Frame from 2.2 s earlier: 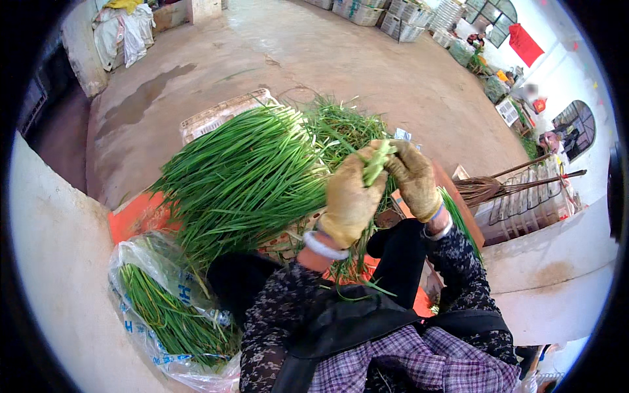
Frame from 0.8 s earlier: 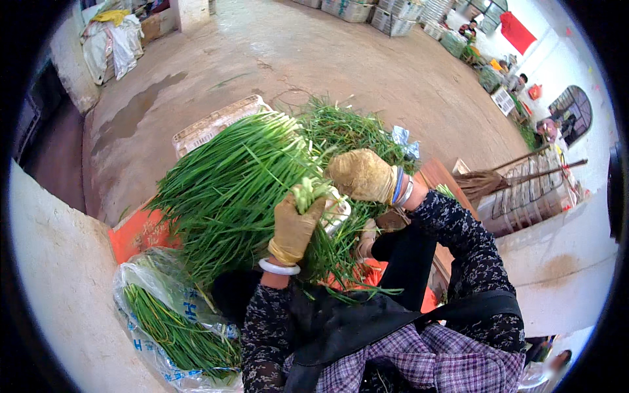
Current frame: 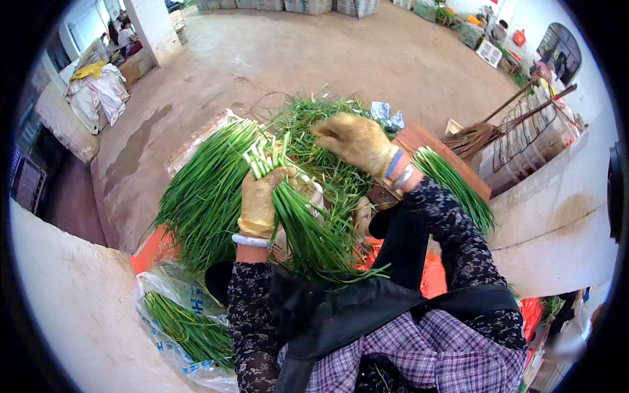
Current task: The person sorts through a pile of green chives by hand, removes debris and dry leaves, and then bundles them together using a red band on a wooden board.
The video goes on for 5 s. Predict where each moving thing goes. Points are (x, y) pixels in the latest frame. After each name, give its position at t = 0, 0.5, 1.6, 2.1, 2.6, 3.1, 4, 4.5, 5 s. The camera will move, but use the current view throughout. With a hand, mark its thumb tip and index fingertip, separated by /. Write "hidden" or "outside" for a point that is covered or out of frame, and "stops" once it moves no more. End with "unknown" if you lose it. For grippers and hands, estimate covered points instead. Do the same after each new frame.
bunch of green chives: (293, 211) (330, 205) (331, 199) (331, 219) (335, 193) (442, 119) (448, 184) (454, 188) (454, 188)
left hand: (286, 168)/(288, 161) (318, 166)/(321, 158) (334, 167)/(335, 155) (352, 195)/(356, 183) (330, 148)/(328, 144) (348, 75)/(354, 75) (334, 224)/(337, 223) (266, 205)/(267, 191) (267, 208)/(268, 193)
right hand: (325, 150)/(324, 132) (284, 150)/(278, 136) (336, 169)/(336, 137) (367, 105)/(368, 97) (331, 171)/(333, 120) (440, 128)/(438, 107) (424, 170)/(425, 154) (314, 175)/(308, 168) (304, 173)/(296, 170)

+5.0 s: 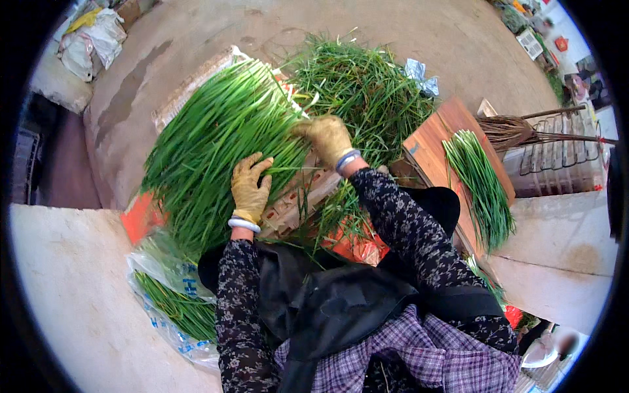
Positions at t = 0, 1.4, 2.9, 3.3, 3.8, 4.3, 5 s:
bunch of green chives: hidden (353, 209) hidden (257, 195) (240, 187) (234, 193) (379, 184)
left hand: (269, 178)/(271, 161) (357, 207)/(363, 184) (244, 136)/(238, 108) (265, 157)/(274, 158) (249, 152)/(257, 154) (241, 153)/(251, 152) (390, 177)/(387, 158)
right hand: (318, 136)/(308, 132) (422, 202)/(407, 178) (261, 125)/(250, 114) (314, 144)/(307, 139) (318, 147)/(316, 140) (378, 98)/(366, 99) (412, 142)/(398, 144)

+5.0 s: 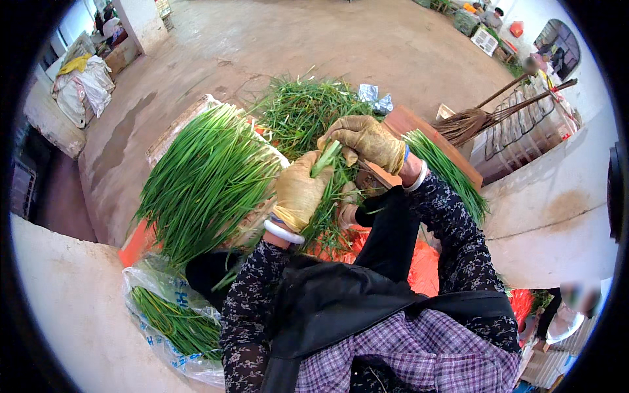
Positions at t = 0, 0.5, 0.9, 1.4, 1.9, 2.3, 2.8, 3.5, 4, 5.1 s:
bunch of green chives: (319, 175) (319, 193) (315, 196) (311, 209) (297, 228) (243, 245) (250, 237) (232, 239) (293, 160) (330, 183)
left hand: (329, 169)/(324, 155) (324, 176)/(317, 154) (321, 177)/(323, 169) (324, 194)/(332, 188) (308, 210)/(312, 210) (228, 220)/(241, 227) (234, 200)/(243, 200) (205, 199)/(213, 195) (313, 155)/(315, 140) (345, 170)/(333, 157)
right hand: (334, 134)/(326, 140) (323, 178)/(326, 169) (327, 184)/(327, 177) (338, 156)/(336, 150) (365, 121)/(361, 128) (314, 153)/(308, 149) (284, 177)/(285, 171) (296, 117)/(284, 113) (344, 125)/(331, 117) (346, 131)/(340, 137)

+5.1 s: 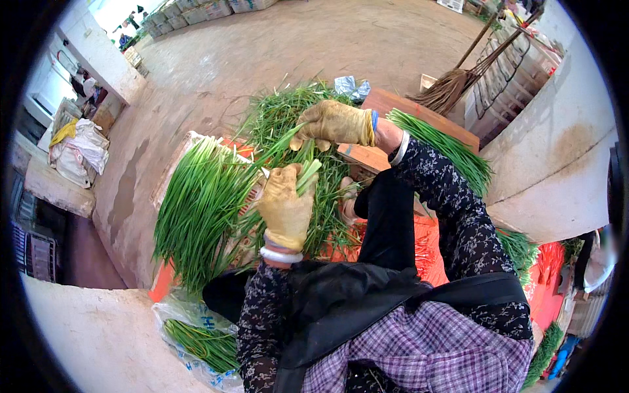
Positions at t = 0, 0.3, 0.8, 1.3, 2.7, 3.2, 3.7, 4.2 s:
bunch of green chives: (300, 192) (300, 191) (302, 192) (286, 203) (271, 212) (279, 219) (243, 261) (240, 263)
left hand: (311, 176)/(296, 167) (306, 183)/(297, 180) (310, 183)/(288, 154) (280, 181)/(278, 171) (254, 189)/(262, 171) (262, 195)/(264, 176) (204, 246)/(211, 236) (217, 236)/(226, 230)
right hand: (301, 139)/(299, 146) (306, 141)/(304, 147) (299, 156)/(294, 151) (286, 188)/(287, 174) (282, 193)/(277, 196) (279, 212)/(273, 207) (316, 228)/(317, 219) (267, 178)/(268, 177)

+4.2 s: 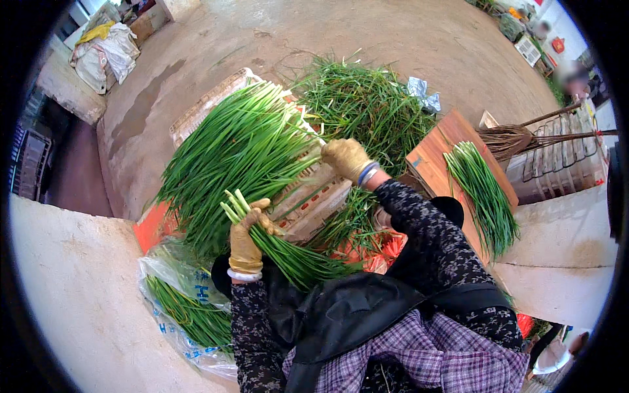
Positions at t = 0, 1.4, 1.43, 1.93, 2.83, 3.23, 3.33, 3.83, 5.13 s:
bunch of green chives: (275, 246) (363, 227) (362, 229) (293, 246) (307, 224) (370, 231) (370, 231) (358, 224) (357, 219)
left hand: (258, 207)/(269, 201) (386, 197)/(388, 183) (387, 199)/(389, 186) (290, 220)/(298, 223) (333, 192)/(327, 175) (386, 212)/(384, 214) (385, 212)/(382, 216) (371, 205)/(369, 201) (366, 193)/(368, 190)
right hand: (328, 156)/(329, 154) (421, 135)/(411, 136) (414, 142)/(406, 145) (351, 164)/(346, 155) (394, 138)/(391, 139) (408, 171)/(394, 152) (394, 189)/(384, 173) (395, 167)/(389, 166) (376, 185)/(379, 177)

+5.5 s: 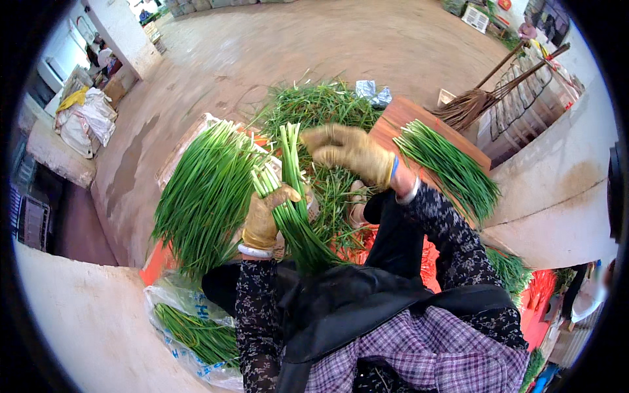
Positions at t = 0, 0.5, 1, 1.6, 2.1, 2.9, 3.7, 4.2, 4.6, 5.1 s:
bunch of green chives: (292, 216) (301, 210) (278, 220) (278, 216) (277, 213) (285, 206) (267, 186) (259, 169) (283, 134) (462, 144)
left hand: (292, 192)/(300, 192) (304, 190)/(309, 190) (263, 192)/(275, 194) (272, 178)/(279, 175) (284, 171)/(282, 162) (294, 174)/(291, 155) (259, 152)/(259, 141) (235, 131)/(237, 121) (251, 87)/(254, 77) (393, 123)/(393, 132)
right hand: (318, 161)/(309, 140) (309, 138)/(297, 141) (345, 216)/(343, 206) (285, 131)/(279, 125) (297, 139)/(290, 140) (283, 159)/(277, 141) (321, 198)/(320, 195) (287, 197)/(281, 167) (289, 158)/(305, 96) (461, 144)/(460, 126)

